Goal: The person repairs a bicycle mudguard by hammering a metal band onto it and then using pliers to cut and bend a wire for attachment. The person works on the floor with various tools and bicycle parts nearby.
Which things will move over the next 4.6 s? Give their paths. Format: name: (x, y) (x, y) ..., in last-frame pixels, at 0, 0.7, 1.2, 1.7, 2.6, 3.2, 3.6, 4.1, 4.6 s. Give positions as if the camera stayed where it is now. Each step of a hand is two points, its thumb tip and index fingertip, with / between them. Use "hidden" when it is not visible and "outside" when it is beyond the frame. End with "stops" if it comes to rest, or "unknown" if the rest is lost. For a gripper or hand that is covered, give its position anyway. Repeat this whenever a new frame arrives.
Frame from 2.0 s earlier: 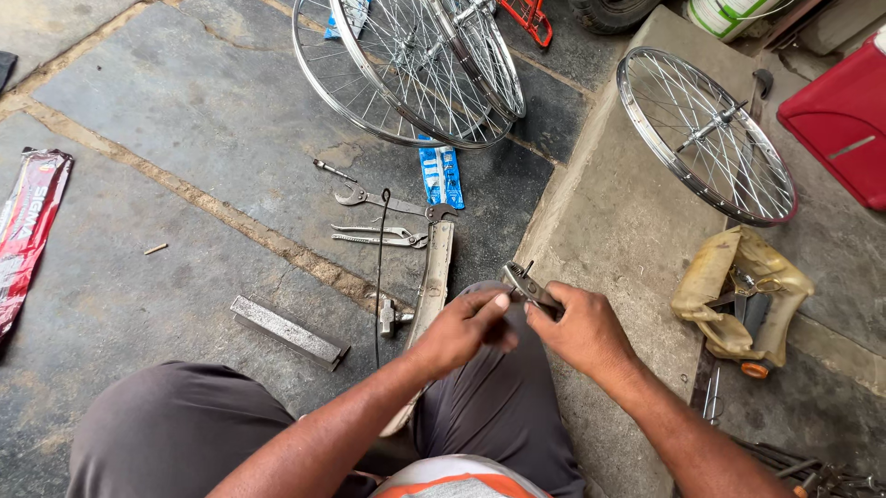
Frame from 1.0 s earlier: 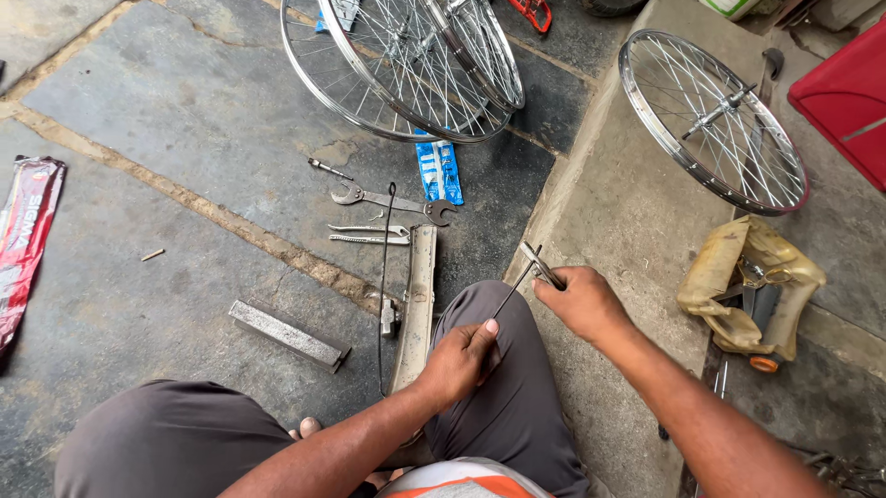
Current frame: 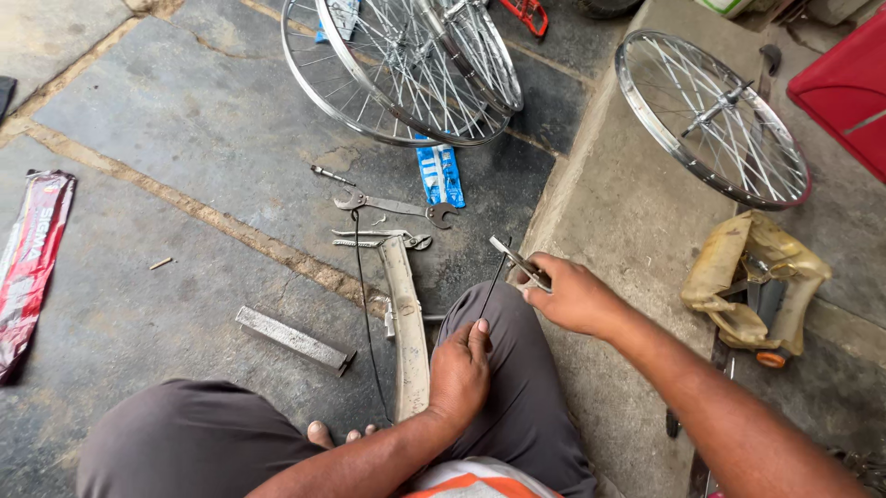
steel slip-joint pliers: (523, 266) (558, 267) (547, 256) (507, 237) (409, 222) (552, 288) (553, 280) (545, 289) (546, 297)
bicycle mudguard with wire stays: (408, 321) (409, 334) (404, 330) (393, 338) (379, 394) (376, 350) (381, 340) (382, 333) (385, 340)
left hand: (484, 322)/(487, 340) (504, 333)/(504, 349) (492, 323)/(492, 334) (468, 309)/(477, 331) (388, 258)/(413, 240) (504, 315)/(511, 318) (474, 297)/(489, 290) (494, 317)/(499, 293) (504, 303)/(521, 306)
right hand: (529, 294)/(529, 279) (589, 283)/(574, 276) (575, 275)/(580, 265) (541, 251)/(533, 234) (465, 213)/(434, 188) (592, 309)/(546, 282) (563, 304)/(555, 273) (597, 313)/(562, 266) (556, 339)/(552, 316)

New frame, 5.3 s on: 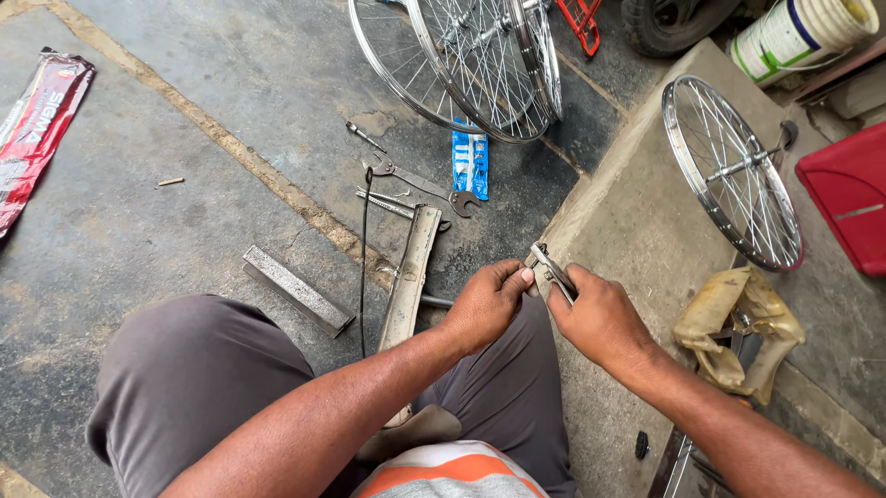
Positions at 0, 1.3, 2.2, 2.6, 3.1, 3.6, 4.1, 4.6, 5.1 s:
steel slip-joint pliers: (555, 274) (530, 247) (525, 247) (552, 252) (571, 260) (584, 299) (646, 368) stops
bicycle mudguard with wire stays: (404, 302) (406, 292) (407, 296) (413, 292) (419, 289) (413, 361) (420, 353) (412, 325) (412, 316)
left hand: (532, 272)/(531, 296) (509, 247)/(513, 236) (501, 241)/(498, 255) (517, 258)/(515, 271) (517, 265)/(517, 242) (484, 238)/(492, 217) (465, 229)/(482, 232) (423, 208)/(413, 212) (358, 230)/(370, 220)
right hand: (552, 286)/(569, 288) (530, 271)/(546, 270) (520, 262)/(535, 260) (555, 287)/(561, 265) (555, 291)/(557, 248) (575, 321)/(576, 316) (540, 273)/(536, 256) (481, 218)/(475, 209) (512, 215)/(508, 207)

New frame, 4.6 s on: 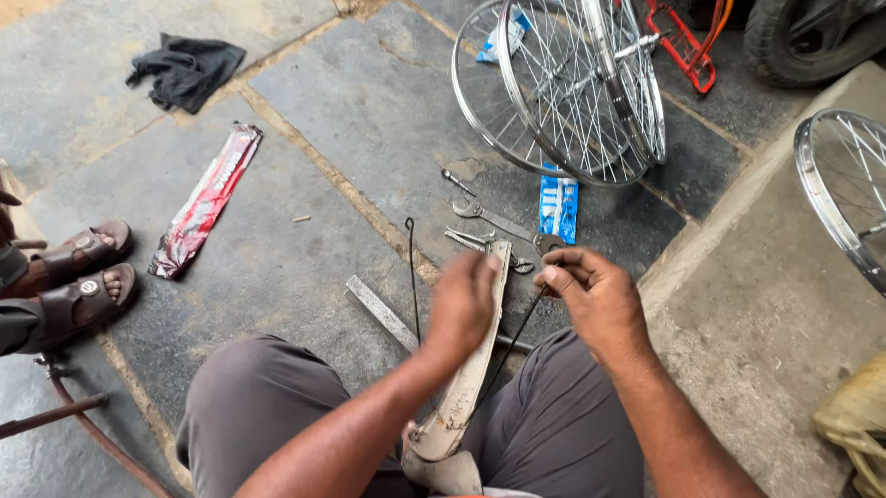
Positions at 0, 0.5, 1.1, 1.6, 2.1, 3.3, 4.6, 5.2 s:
steel slip-joint pliers: (699, 455) (699, 455) (699, 455) (699, 455) (699, 455) (699, 455) (506, 388) (509, 402)
bicycle mudguard with wire stays: (472, 367) (477, 357) (478, 357) (491, 363) (497, 378) (506, 356) (534, 317) (530, 354)
left hand: (491, 256)/(484, 258) (434, 271)/(446, 262) (479, 318)/(434, 298) (517, 402)/(464, 329) (518, 398)/(472, 332) (475, 303)/(488, 290) (480, 352)/(509, 312) (495, 364)/(519, 333)
right hand: (546, 270)/(543, 260) (588, 266)/(584, 257) (532, 320)/(516, 313) (513, 315)/(504, 324) (502, 313)/(495, 322) (629, 347)/(652, 331) (521, 406)/(473, 399) (518, 420)/(475, 414)

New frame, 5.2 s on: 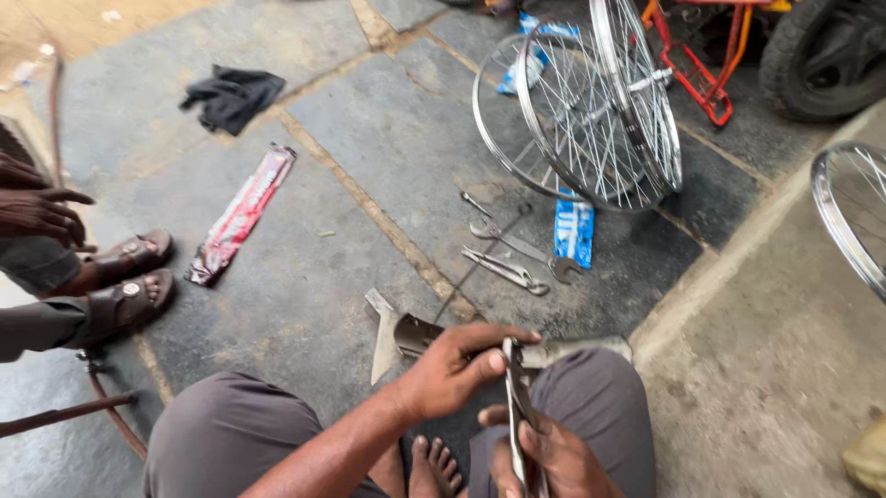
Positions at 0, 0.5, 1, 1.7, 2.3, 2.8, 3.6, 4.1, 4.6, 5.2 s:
steel slip-joint pliers: (519, 401) (584, 413) (559, 338) (579, 335) (622, 347) (643, 371) (636, 389) (631, 398) (631, 391) (621, 386)
bicycle mudguard with wire stays: (540, 354) (509, 364) (526, 353) (452, 340) (467, 334) (457, 337) (455, 344) (448, 342) (444, 342) (440, 346)
left hand: (507, 361)/(531, 337) (561, 409)/(576, 369) (514, 319)/(524, 291) (544, 322)/(562, 317) (592, 330)/(604, 346) (621, 362)/(614, 371) (609, 372)/(612, 387) (607, 378)/(591, 401) (606, 371)/(594, 392) (594, 360)/(585, 391)
right hand: (528, 425)/(487, 418) (588, 449)/(577, 437) (580, 371)/(574, 312) (609, 370)/(594, 318) (626, 380)/(646, 385) (649, 401)/(664, 395) (630, 422)/(653, 423) (616, 426)/(626, 417) (608, 405)/(645, 416) (611, 407)/(617, 400)

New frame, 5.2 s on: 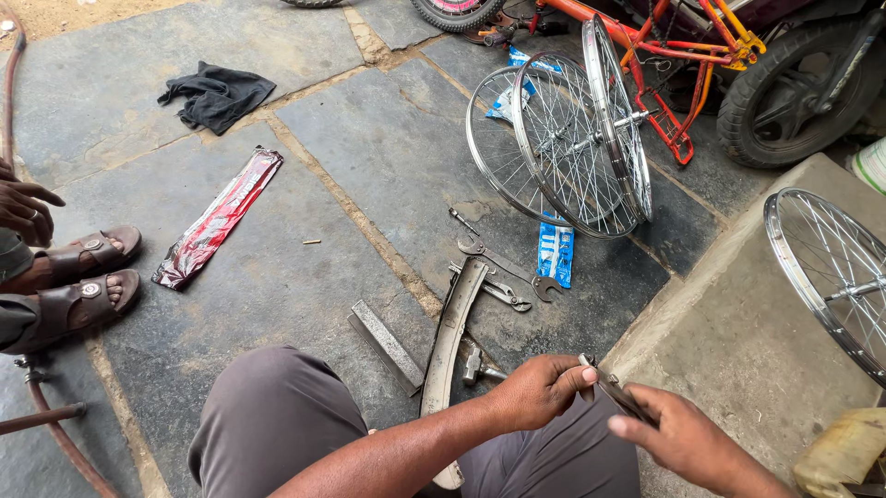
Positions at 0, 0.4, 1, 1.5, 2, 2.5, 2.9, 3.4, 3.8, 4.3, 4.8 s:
steel slip-joint pliers: (619, 394) (616, 391) (622, 397) (616, 394) (619, 388) (618, 394) (607, 390) (608, 354) (604, 309) (649, 312) (634, 332)
bicycle mudguard with wire stays: (444, 354) (442, 355) (441, 355) (440, 356) (440, 354) (438, 357) (454, 356) (447, 355) (427, 359) (409, 418) (439, 439)
left hand: (596, 369)/(584, 400) (598, 372)/(586, 402) (601, 376)/(587, 405) (600, 375)/(584, 404) (596, 366)/(582, 396) (595, 368)/(581, 400) (589, 375)/(576, 396) (590, 346)/(585, 354) (583, 303)/(592, 297) (631, 326)/(624, 319) (624, 340)/(613, 352)
right hand: (609, 415)/(611, 410) (602, 415)/(610, 419) (618, 436)/(620, 426) (624, 442)/(618, 430) (609, 406)/(616, 395) (627, 401)/(614, 418) (597, 402)/(612, 424) (596, 370)/(633, 375) (588, 329)/(632, 321) (639, 327)/(664, 298) (632, 342)/(660, 332)

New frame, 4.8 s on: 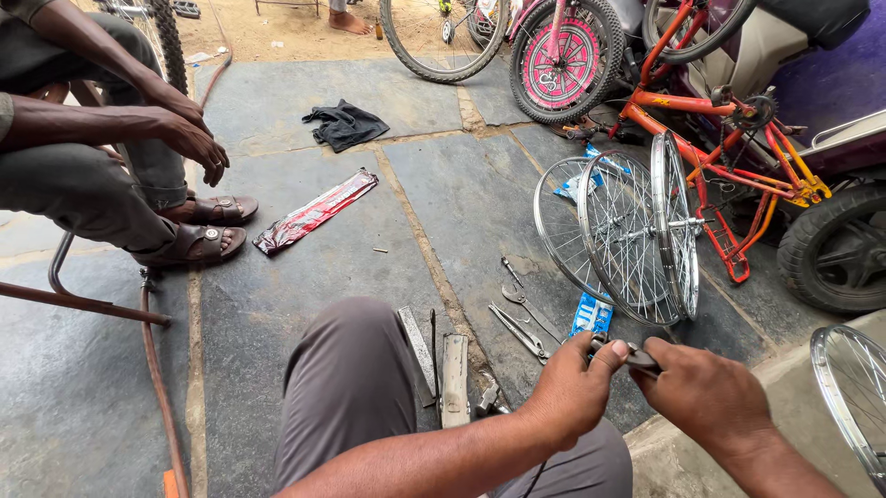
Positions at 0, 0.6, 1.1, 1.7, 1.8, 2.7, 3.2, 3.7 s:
steel slip-joint pliers: (637, 358) (628, 356) (642, 378) (632, 379) (630, 379) (620, 364) outside (636, 408)
bicycle mudguard with wire stays: (454, 390) (467, 364) (466, 364) (495, 491) (495, 493) (493, 490) (487, 473) (488, 397)
left hand: (623, 344)/(613, 361) (612, 338)/(606, 352) (617, 356)/(620, 369) (617, 362)/(610, 364) (616, 360)/(614, 356) (610, 375)/(607, 338) (589, 362)/(601, 344) (589, 360)/(597, 366)
right hand: (633, 366)/(659, 364) (630, 363)/(652, 367) (630, 393)/(664, 401) (617, 381)/(647, 398) (617, 383)/(646, 398) (632, 382)/(642, 371) outside (636, 428)/(637, 394)

